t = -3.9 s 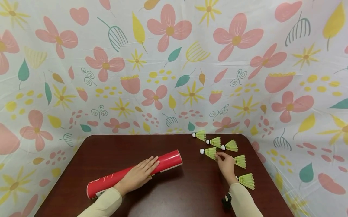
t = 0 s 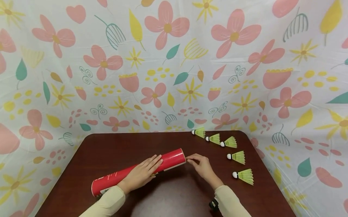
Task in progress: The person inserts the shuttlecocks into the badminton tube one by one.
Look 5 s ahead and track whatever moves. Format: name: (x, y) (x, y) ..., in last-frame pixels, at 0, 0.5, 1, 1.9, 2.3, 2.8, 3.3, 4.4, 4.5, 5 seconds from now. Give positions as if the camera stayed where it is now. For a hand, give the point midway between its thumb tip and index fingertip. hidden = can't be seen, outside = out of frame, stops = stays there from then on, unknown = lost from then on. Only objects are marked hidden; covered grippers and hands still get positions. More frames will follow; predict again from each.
yellow shuttlecock: (244, 176) (244, 176) (244, 176) (244, 176) (242, 176) (239, 176) (235, 172) (216, 158) (214, 156) (204, 153)
right hand: (192, 160) (207, 156) (228, 157) (256, 166) (256, 172) (253, 173) (246, 170) (227, 157) (225, 156) (216, 153)

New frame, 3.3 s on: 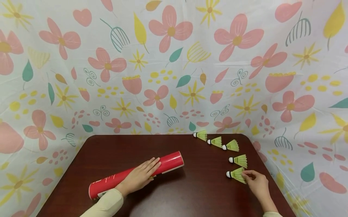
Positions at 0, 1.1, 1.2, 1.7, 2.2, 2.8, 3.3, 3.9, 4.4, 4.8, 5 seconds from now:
yellow shuttlecock: (237, 175) (218, 160) (216, 159) (206, 155) (197, 155) (190, 157) (189, 158) (188, 159) hidden hidden hidden
right hand: (248, 173) (229, 160) (227, 159) (218, 156) (208, 155) (201, 158) (196, 160) (195, 161) (192, 163) (193, 162) (198, 160)

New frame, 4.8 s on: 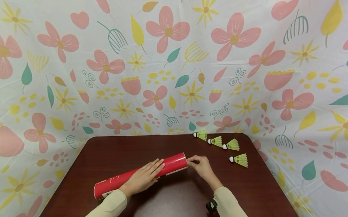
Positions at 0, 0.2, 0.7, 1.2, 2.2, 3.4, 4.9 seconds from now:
yellow shuttlecock: (239, 160) (239, 160) (239, 160) (239, 160) (239, 159) (221, 155) (193, 157)
right hand: (193, 162) (198, 160) (221, 155) (240, 153) (252, 162) (234, 159) (205, 162)

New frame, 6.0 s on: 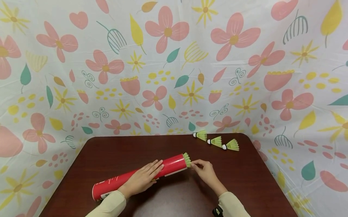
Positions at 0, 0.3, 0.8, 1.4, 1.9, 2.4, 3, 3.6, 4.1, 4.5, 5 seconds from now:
right hand: (196, 165) (195, 166) (193, 166) (192, 167) (193, 167) (207, 159) (229, 147) (244, 144) (242, 148) (242, 152) (243, 154)

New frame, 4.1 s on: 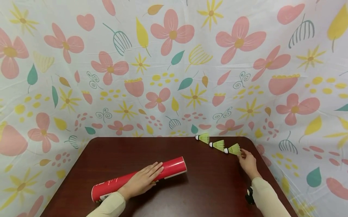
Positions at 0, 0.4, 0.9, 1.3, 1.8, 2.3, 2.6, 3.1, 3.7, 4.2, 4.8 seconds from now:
yellow shuttlecock: (233, 149) (233, 152) (233, 154) (232, 154) (231, 154) (220, 153) (213, 155) (204, 158) (193, 161) (191, 162) (190, 163)
right hand: (245, 152) (245, 156) (246, 158) (246, 158) (245, 159) (234, 159) (227, 160) (217, 162) (206, 166) (201, 168) (198, 168)

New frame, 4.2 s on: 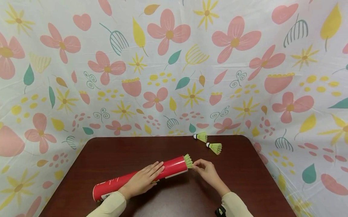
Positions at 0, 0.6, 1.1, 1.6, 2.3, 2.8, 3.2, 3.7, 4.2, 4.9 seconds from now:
yellow shuttlecock: (215, 148) (215, 148) (215, 148) (215, 148) (215, 148) (215, 148) (215, 147) (214, 148) (212, 149) (204, 149)
right hand: (199, 167) (196, 167) (193, 167) (192, 168) (208, 155) (226, 148) (224, 152) (223, 153) (224, 153) (216, 153)

